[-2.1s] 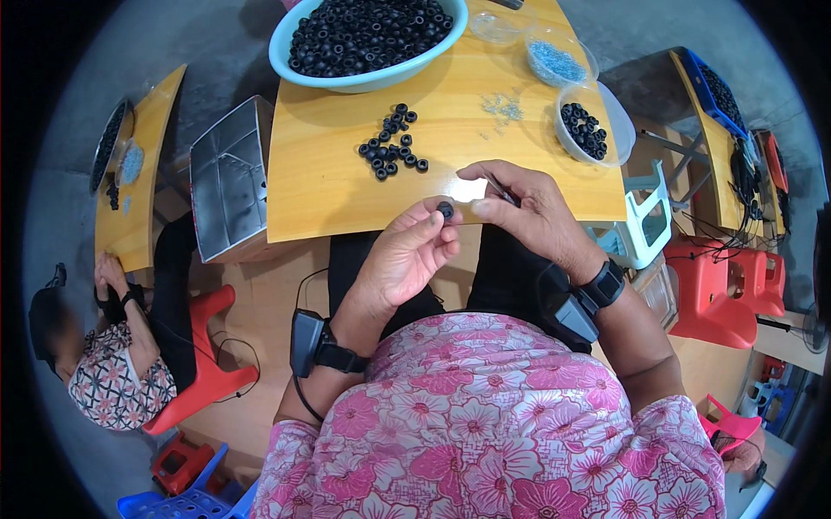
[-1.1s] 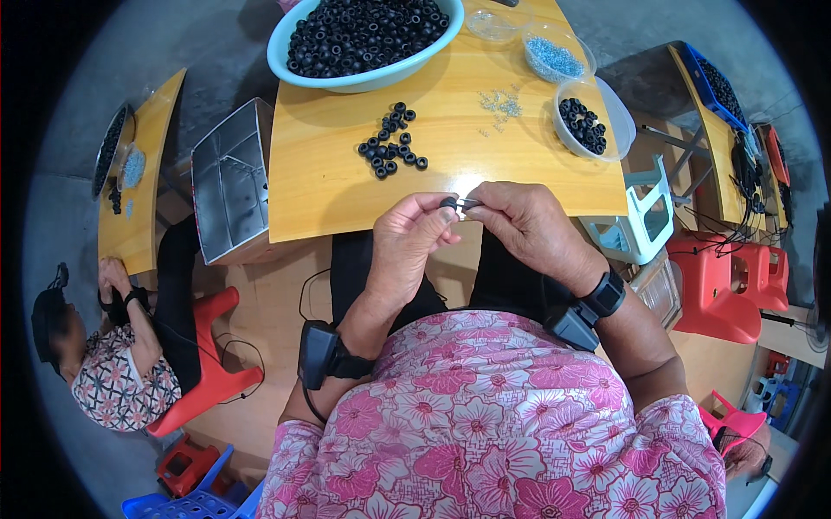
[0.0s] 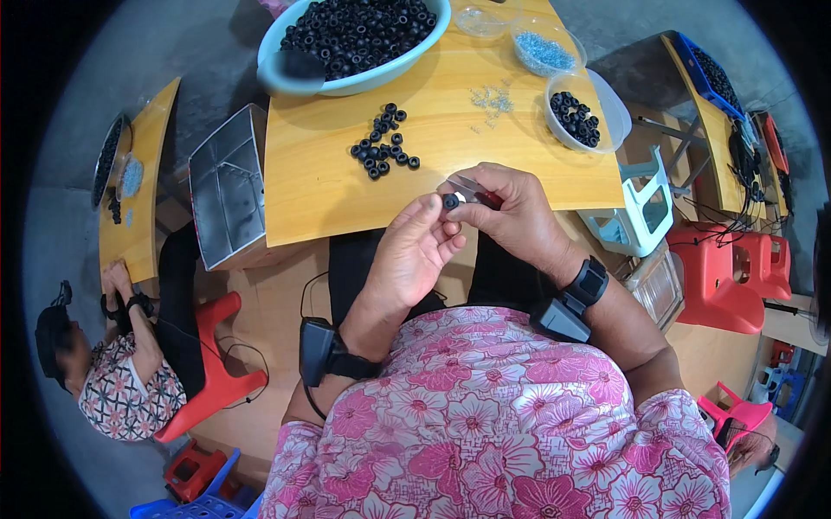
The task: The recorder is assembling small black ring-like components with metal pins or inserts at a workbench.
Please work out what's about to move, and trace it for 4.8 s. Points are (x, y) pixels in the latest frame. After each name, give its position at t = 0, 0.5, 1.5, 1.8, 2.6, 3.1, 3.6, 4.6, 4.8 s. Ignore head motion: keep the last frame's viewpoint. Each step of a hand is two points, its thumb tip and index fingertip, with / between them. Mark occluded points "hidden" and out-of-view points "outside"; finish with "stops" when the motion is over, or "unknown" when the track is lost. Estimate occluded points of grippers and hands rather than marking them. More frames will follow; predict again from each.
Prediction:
black plastic ring: (451, 201) (450, 206) (437, 196) (440, 190) (436, 178) (435, 182) (437, 184) stops
red-handled thread snips: (480, 193) (480, 198) (463, 198) (465, 190) (458, 181) (459, 182) (456, 185) stops
left hand: (430, 199)/(443, 200) (432, 199)/(449, 198) (420, 193)/(439, 191) (424, 180)/(443, 183) (420, 171)/(438, 172) (419, 175)/(438, 178) (420, 176)/(442, 177) (429, 184)/(449, 182) (425, 180)/(442, 176)
right hand: (457, 214)/(450, 189) (454, 219)/(445, 194) (472, 209)/(471, 199) (474, 193)/(469, 187) (470, 190)/(469, 185) (470, 189)/(468, 183) (481, 192)/(461, 181) (487, 204)/(473, 186) (486, 203)/(472, 186)

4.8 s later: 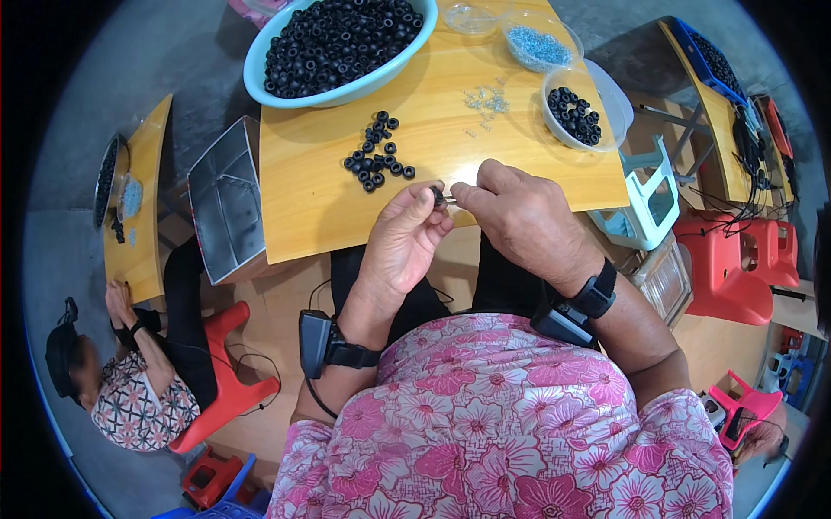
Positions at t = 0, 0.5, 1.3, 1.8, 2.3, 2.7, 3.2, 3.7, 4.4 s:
left hand: (419, 192)/(437, 185) (418, 192)/(436, 181) (430, 197)/(434, 183) (425, 197)/(429, 184) (427, 197)/(431, 185) (430, 198)/(433, 187) (423, 200)/(430, 189) (431, 203)/(433, 190) (442, 199)/(438, 184)
right hand: (483, 212)/(467, 195) (467, 207)/(467, 217) (464, 211)/(470, 224) (456, 211)/(454, 225) (452, 214)/(447, 226) (454, 214)/(456, 227) (465, 205)/(461, 201) (474, 210)/(474, 205) (472, 210)/(460, 189)

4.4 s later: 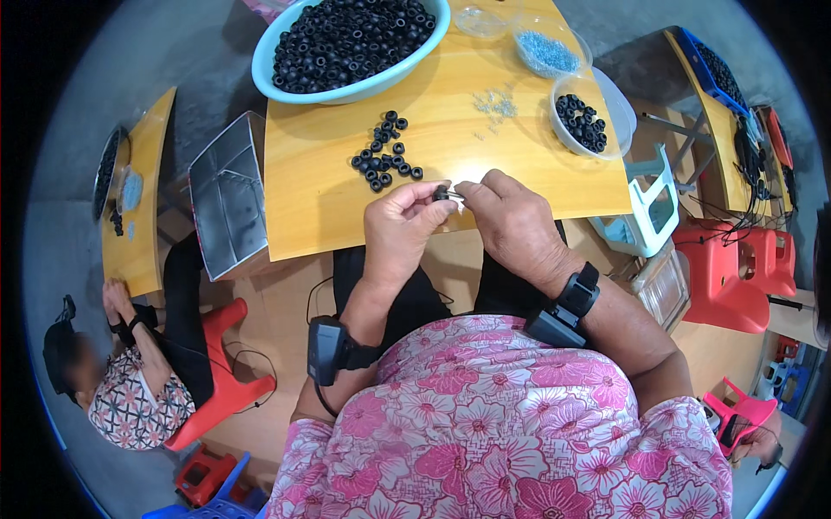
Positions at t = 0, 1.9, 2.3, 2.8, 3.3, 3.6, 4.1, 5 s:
black plastic ring: (440, 193) (432, 201) (436, 203) (436, 201) (421, 191) (422, 187) (431, 188) (463, 211)
red-handled thread snips: (457, 196) (445, 208) (449, 208) (448, 203) (441, 189) (474, 166) (479, 167) (558, 172)
left hand: (450, 202)/(446, 187) (410, 192)/(435, 217) (415, 191)/(435, 225) (420, 187)/(435, 220) (430, 192)/(446, 192) (432, 188)/(447, 194) (437, 190)/(454, 199) (474, 216)/(488, 226)
right hand: (480, 214)/(469, 192) (470, 227)/(453, 193) (476, 220)/(451, 191) (475, 216)/(453, 188) (473, 208)/(457, 188) (492, 186)/(482, 162) (491, 181)/(491, 164) (575, 188)/(566, 167)

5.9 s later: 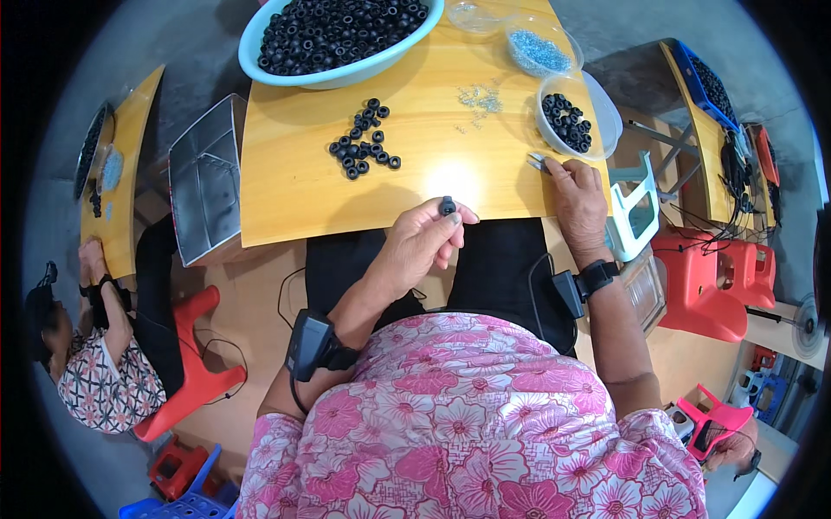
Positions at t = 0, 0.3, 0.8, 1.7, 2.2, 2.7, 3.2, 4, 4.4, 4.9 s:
black plastic ring: (447, 206) (450, 208) (443, 206) (412, 182) (398, 171) (407, 199) (410, 190) (407, 186) (407, 188) (401, 184)
left hand: (454, 211)/(472, 225) (459, 214)/(476, 225) (446, 204)/(459, 226) (386, 207)/(388, 202) (384, 201)/(384, 195) (405, 199)/(410, 192) (409, 194)/(410, 192) (403, 191)/(409, 186) (406, 194)/(410, 189) (395, 189)/(405, 184)
right hand: (559, 183)/(553, 165) (501, 217)/(496, 180) (453, 219)/(446, 194) (437, 167)/(436, 149) (405, 181)/(407, 165) (419, 207)/(408, 190) (467, 137)/(466, 132) (426, 186)/(421, 173) (417, 189)/(415, 174) (413, 192)/(410, 177)

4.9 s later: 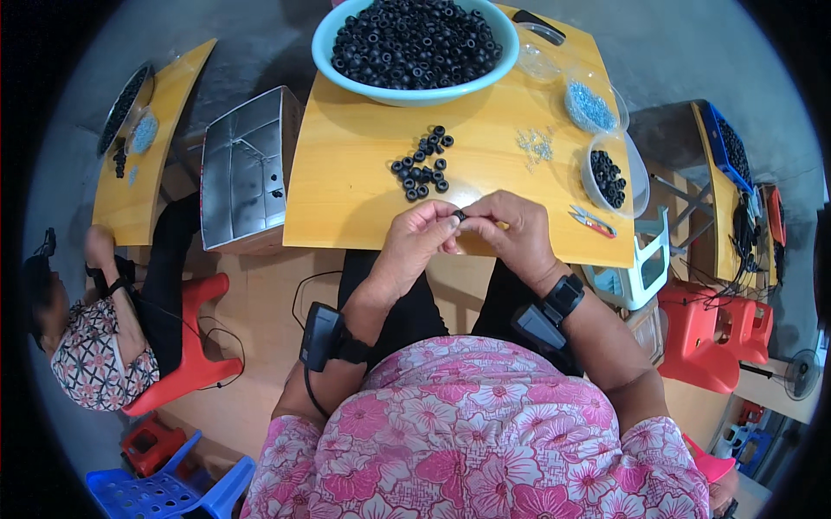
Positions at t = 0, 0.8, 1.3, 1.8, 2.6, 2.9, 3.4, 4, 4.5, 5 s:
right hand: (470, 225)/(469, 210) (448, 153)/(446, 142) (450, 156)/(451, 148) (471, 175)/(470, 167) (484, 224)/(485, 214) (482, 215)/(476, 211) (495, 208)/(488, 205) stops

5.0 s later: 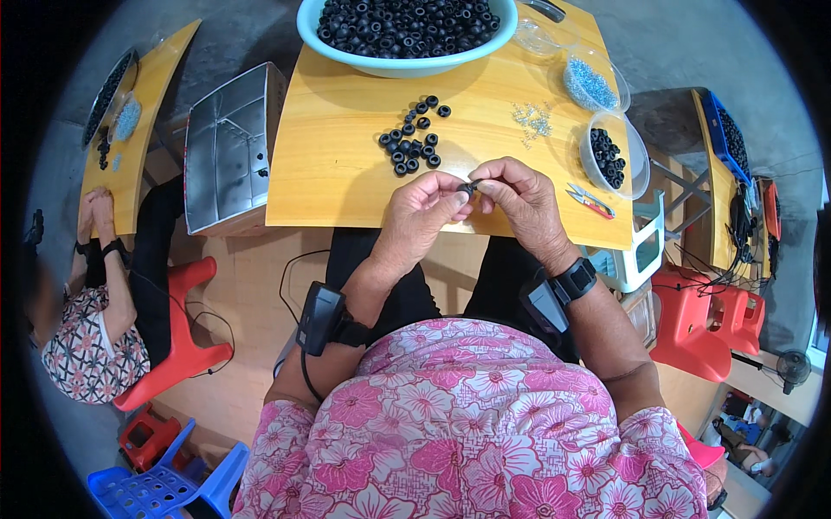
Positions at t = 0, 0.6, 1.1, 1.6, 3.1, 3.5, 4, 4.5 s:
left hand: (460, 193)/(467, 190) (464, 196)/(469, 193) (466, 199)/(468, 194) (465, 199)/(467, 198) (462, 198)/(468, 197) (463, 204)/(469, 196) (469, 209)/(473, 199) (470, 208)/(475, 199)
right hand: (483, 185)/(476, 180) (484, 186)/(477, 181) (483, 188)/(476, 184) (482, 188)/(474, 187) (482, 188)/(470, 186) (486, 188)/(474, 190) (488, 194)/(469, 208) (485, 192)/(467, 208)

